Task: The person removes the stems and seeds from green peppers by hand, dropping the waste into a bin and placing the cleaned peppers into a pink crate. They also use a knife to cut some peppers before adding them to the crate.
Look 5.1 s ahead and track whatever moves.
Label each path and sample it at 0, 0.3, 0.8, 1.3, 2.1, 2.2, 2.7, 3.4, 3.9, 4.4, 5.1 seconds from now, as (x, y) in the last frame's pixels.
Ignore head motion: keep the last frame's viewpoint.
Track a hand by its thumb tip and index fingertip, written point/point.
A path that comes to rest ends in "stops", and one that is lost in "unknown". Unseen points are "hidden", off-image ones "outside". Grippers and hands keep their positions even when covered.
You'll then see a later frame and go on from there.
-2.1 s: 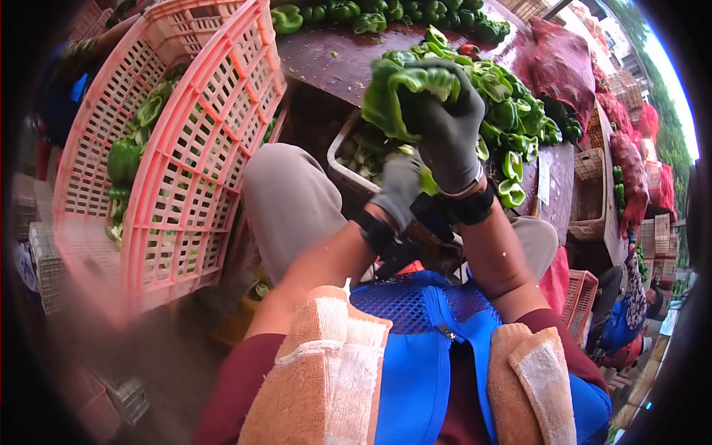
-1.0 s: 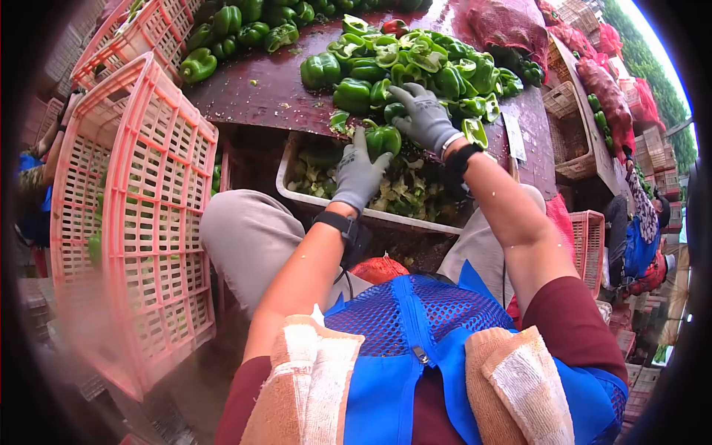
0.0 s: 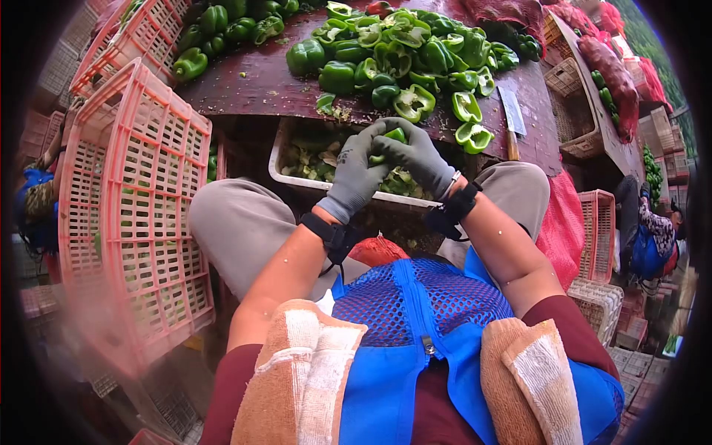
green pepper half: (387, 142) (393, 136) (373, 141) hidden hidden hidden hidden hidden hidden hidden hidden
open green pepper half: (414, 103) (414, 103) (414, 103) (423, 105) (425, 215) (424, 222) (210, 4) hidden hidden hidden hidden
small dark green pepper half: (385, 96) (385, 96) (385, 96) (385, 96) (385, 96) (385, 96) (385, 96) (384, 90) (378, 107) (94, 33) hidden
green pepper piece: (366, 73) (366, 73) (366, 73) (366, 73) (366, 73) (366, 73) (366, 73) (366, 73) (366, 73) (364, 85) (361, 102)
left hand: (385, 162)/(381, 127) (389, 159)/(383, 117) (361, 134)/(363, 138) (381, 147)/(374, 114) (406, 237)/(421, 218) (405, 242)/(421, 226) (363, 147)/(351, 122) (373, 142)/(375, 134) (368, 139)/(370, 105) (343, 122)/(345, 112) (357, 125)/(341, 82)
right hand: (376, 142)/(376, 127) (387, 122)/(385, 124) (373, 144)/(378, 127) (427, 133)/(426, 116) (449, 219)/(435, 212) (448, 225)/(435, 219) (178, 61)/(178, 37) (379, 99)/(382, 68) (384, 94)/(368, 86) (247, 9)/outside (367, 108)/(358, 87)

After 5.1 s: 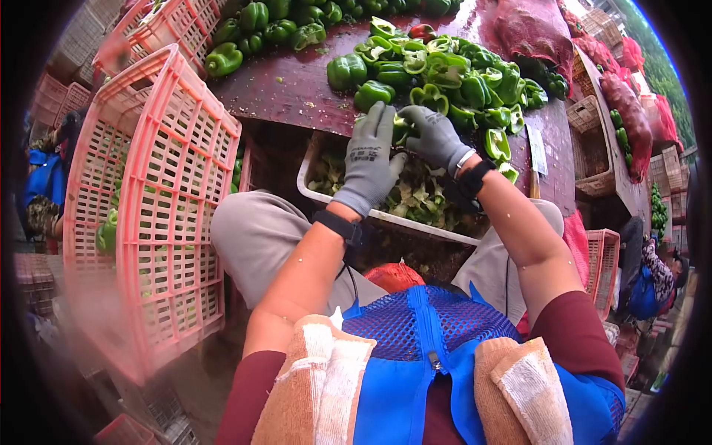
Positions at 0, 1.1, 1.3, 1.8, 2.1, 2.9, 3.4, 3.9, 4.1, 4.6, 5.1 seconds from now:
green pepper piece: (400, 128) (430, 161) (428, 160) (417, 163) (430, 130) (430, 130) (397, 119) hidden hidden hidden hidden
hollow green pepper half: (429, 101) (429, 101) (429, 101) (429, 101) (429, 101) (416, 95) (211, 91) hidden hidden hidden hidden
large green pepper half: (373, 96) (373, 96) (373, 96) (373, 96) (373, 96) (373, 96) (373, 96) (373, 96) (364, 93) (393, 132) (417, 204)
left hand: (398, 154)/(391, 109) (420, 170)/(419, 157) (412, 167)/(413, 156) (398, 147)/(392, 133) (398, 154)/(397, 144) (395, 151)/(397, 140) (327, 118)/(330, 101) (289, 125)/(300, 117) (287, 121)/(297, 112) (381, 144)/(364, 104) (409, 199)/(406, 181)
right hand: (408, 136)/(402, 114) (417, 157)/(423, 143) (415, 155)/(420, 143) (420, 146)/(417, 132) (415, 134)/(419, 119) (429, 114)/(427, 104) (374, 76)/(362, 63) (263, 26)/(259, 8) (354, 100)/(347, 74) (396, 109)/(383, 102) (413, 172)/(401, 173)

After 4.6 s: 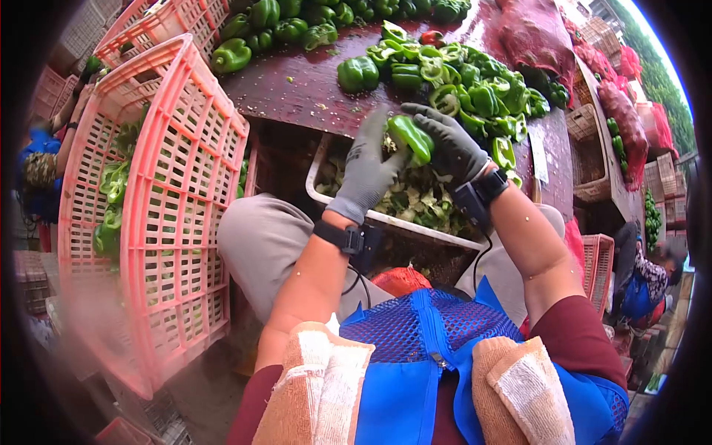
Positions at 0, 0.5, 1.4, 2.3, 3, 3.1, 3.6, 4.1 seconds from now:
large green pepper half: (409, 138) (429, 209) hidden (414, 167) hidden hidden hidden hidden
long green pepper half: (503, 152) (503, 152) (503, 152) (503, 152) (503, 152) (497, 151) (469, 168) (459, 201)
lobed green pepper half: (508, 182) (508, 182) (508, 182) (508, 182) (500, 184) (498, 184) (486, 208) hidden
left hand: (400, 150)/(385, 110) (422, 204)/(420, 187) (386, 208)/(383, 204) (430, 192)/(407, 147) (391, 139)/(386, 107) (439, 179)/(440, 157) (458, 174)/(456, 150) (448, 202)/(460, 180)
right hand: (416, 116)/(402, 108) (430, 179)/(417, 179) (405, 151)/(388, 129) (447, 151)/(420, 146) (496, 169)/(509, 153) (496, 171)/(504, 159) (478, 194)/(480, 177) (465, 182)/(452, 181)

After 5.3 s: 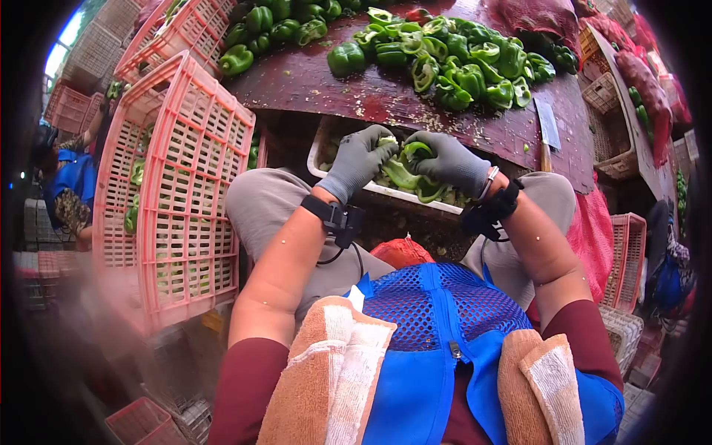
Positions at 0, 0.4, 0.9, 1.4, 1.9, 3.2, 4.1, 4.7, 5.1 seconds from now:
long green pepper half: (400, 172) (377, 146) (112, 64) hidden hidden hidden hidden hidden hidden
lobed green pepper half: (418, 154) (392, 123) hidden hidden hidden hidden hidden hidden hidden
green pepper half: (453, 97) (451, 95) (449, 92) (447, 89) (416, 119) (396, 91) outside hidden hidden
left hand: (393, 146)/(391, 141) (345, 118)/(360, 119) (371, 132)/(368, 119) (400, 130)/(402, 122) (415, 138)/(412, 107) (397, 103)/(398, 100) (385, 151)/(390, 148) (404, 176)/(402, 164) (400, 125)/(400, 120)
right hand: (417, 167)/(406, 149) (401, 139)/(385, 121) (130, 13)/(124, 15) (443, 102)/(454, 79) (425, 124)/(428, 103) (410, 96)/(415, 85) outside (385, 66)/(383, 40) (420, 102)/(418, 87)

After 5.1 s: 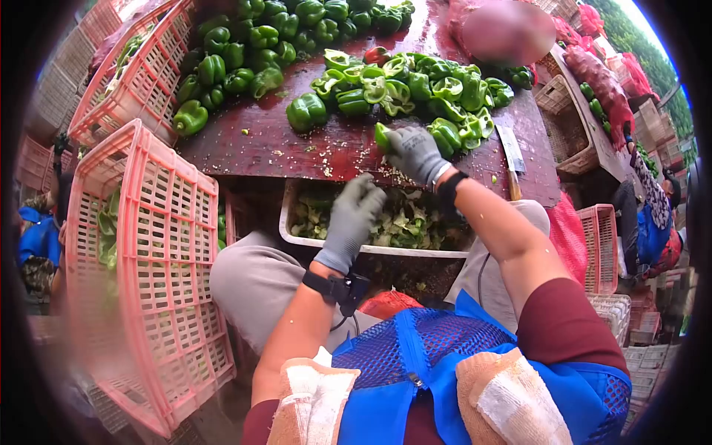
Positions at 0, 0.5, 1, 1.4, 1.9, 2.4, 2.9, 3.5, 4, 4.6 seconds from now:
green pepper half: (385, 138) (356, 185) (337, 162) (59, 209) hidden hidden hidden hidden hidden hidden
broad green pepper half: hidden hidden hidden hidden (387, 96) (365, 144) (356, 176) (370, 195) (387, 196) (374, 205)
green pepper half with stem: (353, 102) (353, 102) (353, 102) (353, 102) (353, 102) (352, 111) (360, 115) stops
left hand: (378, 191)/(375, 183) (347, 181)/(347, 168) (324, 166)/(329, 150) (268, 175)/(283, 162) (287, 169)/(301, 160) (336, 156)/(332, 145) (354, 177)/(358, 170) (377, 193)/(367, 186) (394, 208)/(388, 189) (334, 179)/(343, 168)
right hand: (389, 155)/(386, 139) (368, 97)/(355, 79) (334, 169)/(329, 156) (85, 245)/(81, 224) (385, 110)/(386, 82) (388, 138)/(375, 131) (361, 190)/(358, 171) (375, 174)/(366, 180) (389, 160)/(390, 166) (363, 152)/(363, 165)

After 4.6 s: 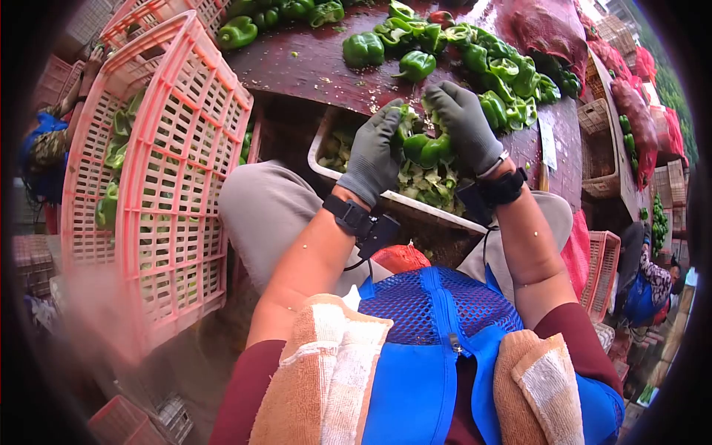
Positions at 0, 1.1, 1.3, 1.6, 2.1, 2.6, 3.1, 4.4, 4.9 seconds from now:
broad green pepper half: (425, 145) (427, 196) (426, 188) (417, 195) (81, 67) hidden hidden hidden hidden
glossy green pepper half: (493, 110) (493, 110) (493, 110) (493, 110) (489, 107) (485, 104) (465, 113) (442, 161) (446, 170)
left hand: (390, 110)/(400, 102) (390, 124)/(390, 108) (394, 126)/(400, 115) (403, 133)/(412, 118) (381, 128)/(387, 123) (399, 129)/(407, 129) (450, 143)/(436, 104) (447, 180)/(459, 148) (451, 179)/(460, 151)
right hand: (429, 90)/(425, 103) (418, 139)/(406, 144) (423, 138)/(413, 136) (405, 155)/(406, 149) (83, 87)/(86, 43) (465, 106)/(480, 76) (475, 134)/(479, 104) (461, 142)/(439, 143) (464, 153)/(446, 150)

